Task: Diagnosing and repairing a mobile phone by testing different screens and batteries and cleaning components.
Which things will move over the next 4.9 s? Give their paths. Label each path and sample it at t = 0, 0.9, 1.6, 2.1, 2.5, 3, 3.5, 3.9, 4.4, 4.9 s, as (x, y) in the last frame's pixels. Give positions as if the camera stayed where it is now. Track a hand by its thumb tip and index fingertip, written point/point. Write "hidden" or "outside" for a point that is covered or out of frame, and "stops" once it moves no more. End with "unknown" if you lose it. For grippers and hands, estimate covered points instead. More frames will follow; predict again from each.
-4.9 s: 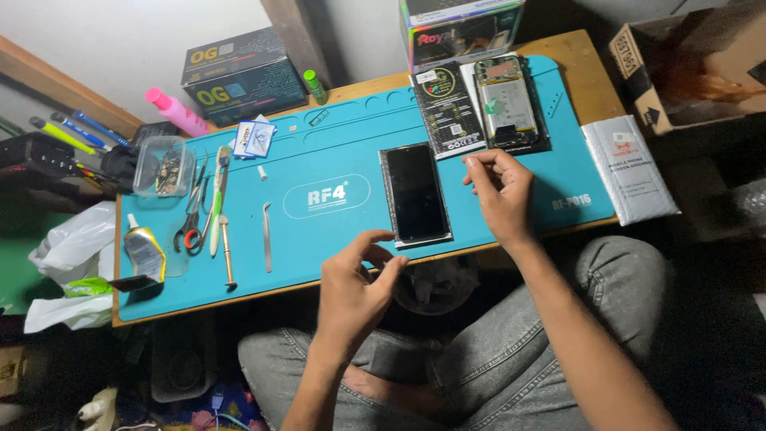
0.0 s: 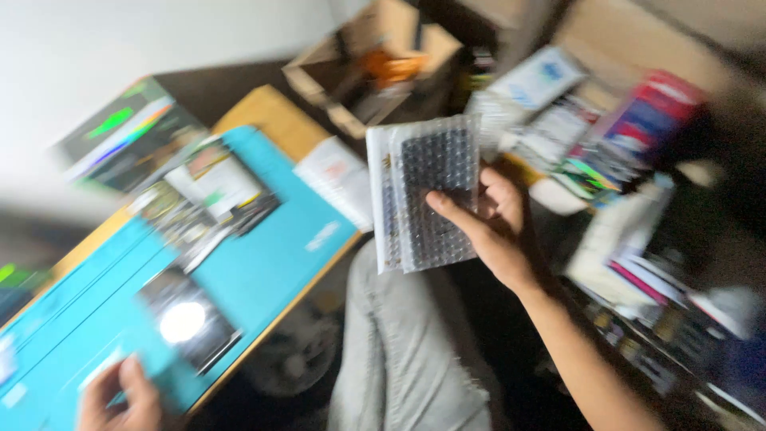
black smartphone with open back: (189, 318) (189, 318) (189, 318) (189, 318) (189, 318) (189, 318) (189, 318) (189, 318) (189, 326) (166, 335)
clear bubble wrap sleeve: (437, 194) (379, 244) (734, 232) (652, 218) hidden hidden hidden hidden hidden hidden
white Royal screen envelope: (383, 201) (122, 387) (124, 360) (126, 340) (110, 388) (199, 339) (202, 345) (210, 339) (196, 348) (178, 353)
black OG flat package: (193, 323) (193, 323) (193, 323) (193, 323) (193, 323) (193, 323) (193, 323) (193, 323) (181, 340) (138, 359)
left hand: (136, 365)/(127, 365) (97, 400)/(69, 414) unknown
right hand: (430, 204)/(435, 187) (380, 246)/(380, 230) (747, 220)/outside (660, 190)/(688, 174) (196, 360)/(184, 294) (144, 357)/(184, 288) (146, 353)/(190, 301) (171, 344)/(192, 303) (159, 353)/(177, 317) (143, 386)/(157, 305)

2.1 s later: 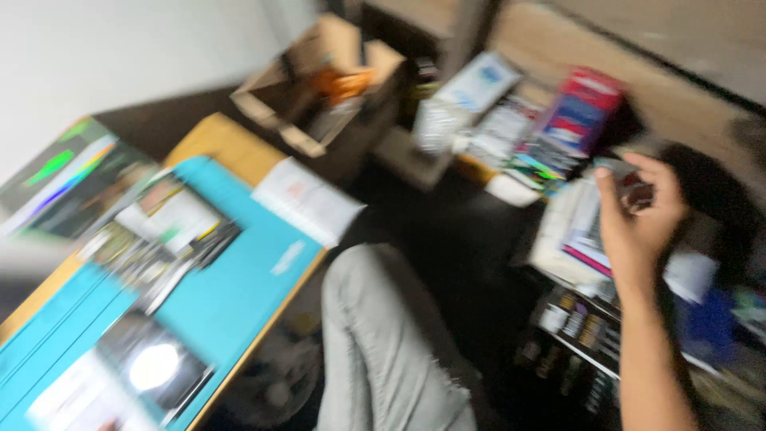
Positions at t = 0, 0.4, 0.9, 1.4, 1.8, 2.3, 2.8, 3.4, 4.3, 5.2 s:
black smartphone with open back: (152, 362) (152, 362) (152, 362) (152, 362) (152, 362) (159, 373) (136, 383) (126, 364) stops
white Royal screen envelope: (84, 401) outside (166, 385) (169, 391) (178, 383) (163, 396) (142, 404) outside outside outside
black OG flat package: (160, 379) (160, 379) (160, 379) (160, 379) (160, 379) (146, 391) (97, 419) outside stops
left hand: (133, 383)/(113, 392) outside outside outside outside outside outside outside outside outside
right hand: (597, 180)/(618, 163) (161, 407)/(143, 337) (104, 413)/(146, 333) (105, 408)/(154, 347) (134, 395)/(156, 348) (120, 406)/(141, 365) outside/(116, 355) outside outside outside

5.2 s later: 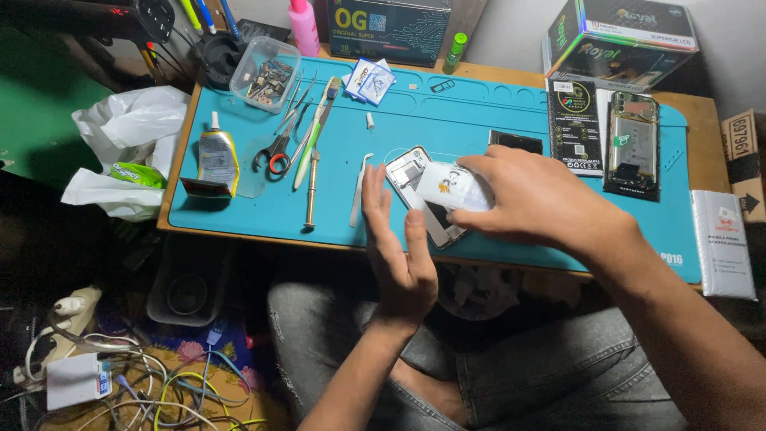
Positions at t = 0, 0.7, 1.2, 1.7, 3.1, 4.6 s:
black smartphone with open back: (516, 144) (516, 144) (516, 144) (516, 144) (527, 177) (463, 188)
white Royal screen envelope: (461, 192) (497, 207) (663, 283) (710, 269) (585, 231) (614, 126)
black OG flat package: (515, 145) (515, 145) (515, 145) (515, 145) (515, 145) (592, 118)
left hand: (420, 212)/(382, 166) (430, 226)/(398, 165) (440, 189)/(422, 153) (516, 208)/(518, 191) (542, 182)/(519, 159) (472, 190)/(455, 170)
right hand: (457, 216)/(467, 171) (492, 234)/(489, 180) (673, 324)/outside outside (630, 237)/(646, 209) (637, 119)/(652, 109)

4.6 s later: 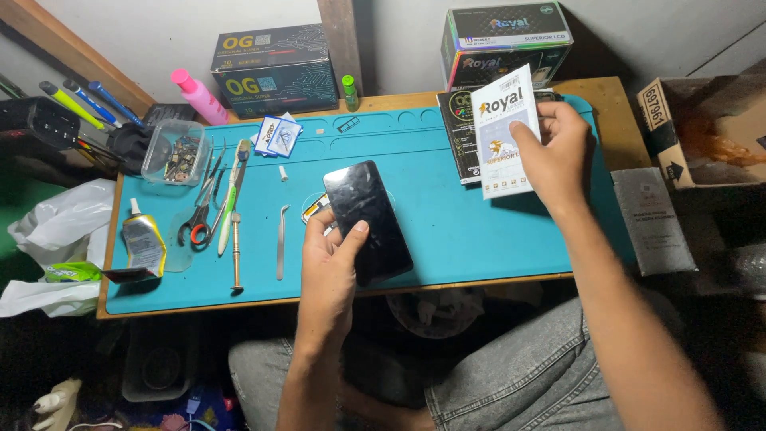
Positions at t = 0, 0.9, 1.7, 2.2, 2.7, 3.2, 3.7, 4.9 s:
black smartphone with open back: (367, 221) (436, 219) (431, 214) stops
white Royal screen envelope: (507, 132) (424, 214) stops
black OG flat package: (469, 134) (479, 132) (486, 121) (561, 171) outside outside outside hidden
black OG flat package with white sticker: (481, 145) (481, 145) (489, 166) hidden hidden hidden hidden hidden
left hand: (360, 227)/(347, 209) (436, 222)/(412, 209) (474, 130)/(455, 135) (549, 189)/(541, 169) (587, 302)/(591, 252) (411, 208)/(415, 186) (459, 231)/(452, 219) (442, 286)/(448, 276)
right hand: (512, 127)/(525, 114) (479, 224)/(482, 207) (499, 204)/(502, 188) (563, 186)/(563, 161) outside outside outside outside

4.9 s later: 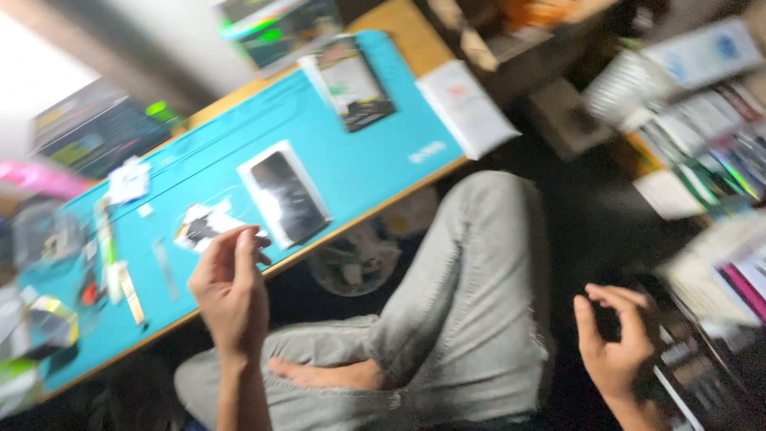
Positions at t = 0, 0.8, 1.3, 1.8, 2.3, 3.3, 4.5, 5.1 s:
black smartphone with open back: (287, 198) (283, 202) (289, 200) (289, 198) (276, 197) (264, 225) (246, 230) (255, 226)
left hand: (248, 238)/(258, 228) (210, 275)/(212, 266) (213, 280)/(214, 273) (213, 283)/(213, 275) (234, 253)/(240, 244) (238, 217)/(240, 212) (226, 217)/(213, 190) (230, 224)/(217, 182)
right hand: (578, 302)/(589, 291) (267, 223)/(281, 176) (271, 223)/(293, 175) (279, 203)/(288, 175) (263, 177)/(224, 194) (263, 220)/(261, 198) (262, 224)/(257, 204) (275, 197)/(272, 192)

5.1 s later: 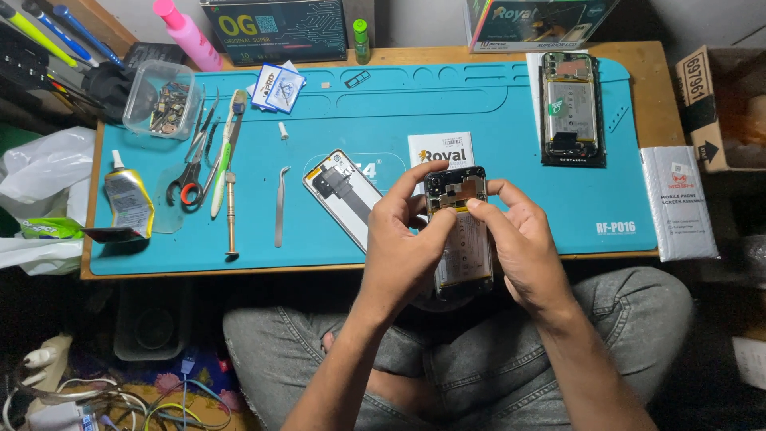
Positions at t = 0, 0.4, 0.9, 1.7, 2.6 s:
black smartphone with open back: (460, 231) (460, 232) (452, 197) (446, 189) (495, 169)
white Royal screen envelope: (440, 158) (440, 158) (440, 158) (440, 158) (504, 177)
left hand: (444, 219)/(449, 162) (438, 222)/(446, 167) (370, 205)/(364, 166) (441, 251)/(432, 173) (499, 225)/(494, 117)
right hand: (474, 201)/(468, 192) (482, 202)/(469, 192) (454, 190)/(465, 164) (493, 203)/(485, 178) (503, 252)/(531, 179)

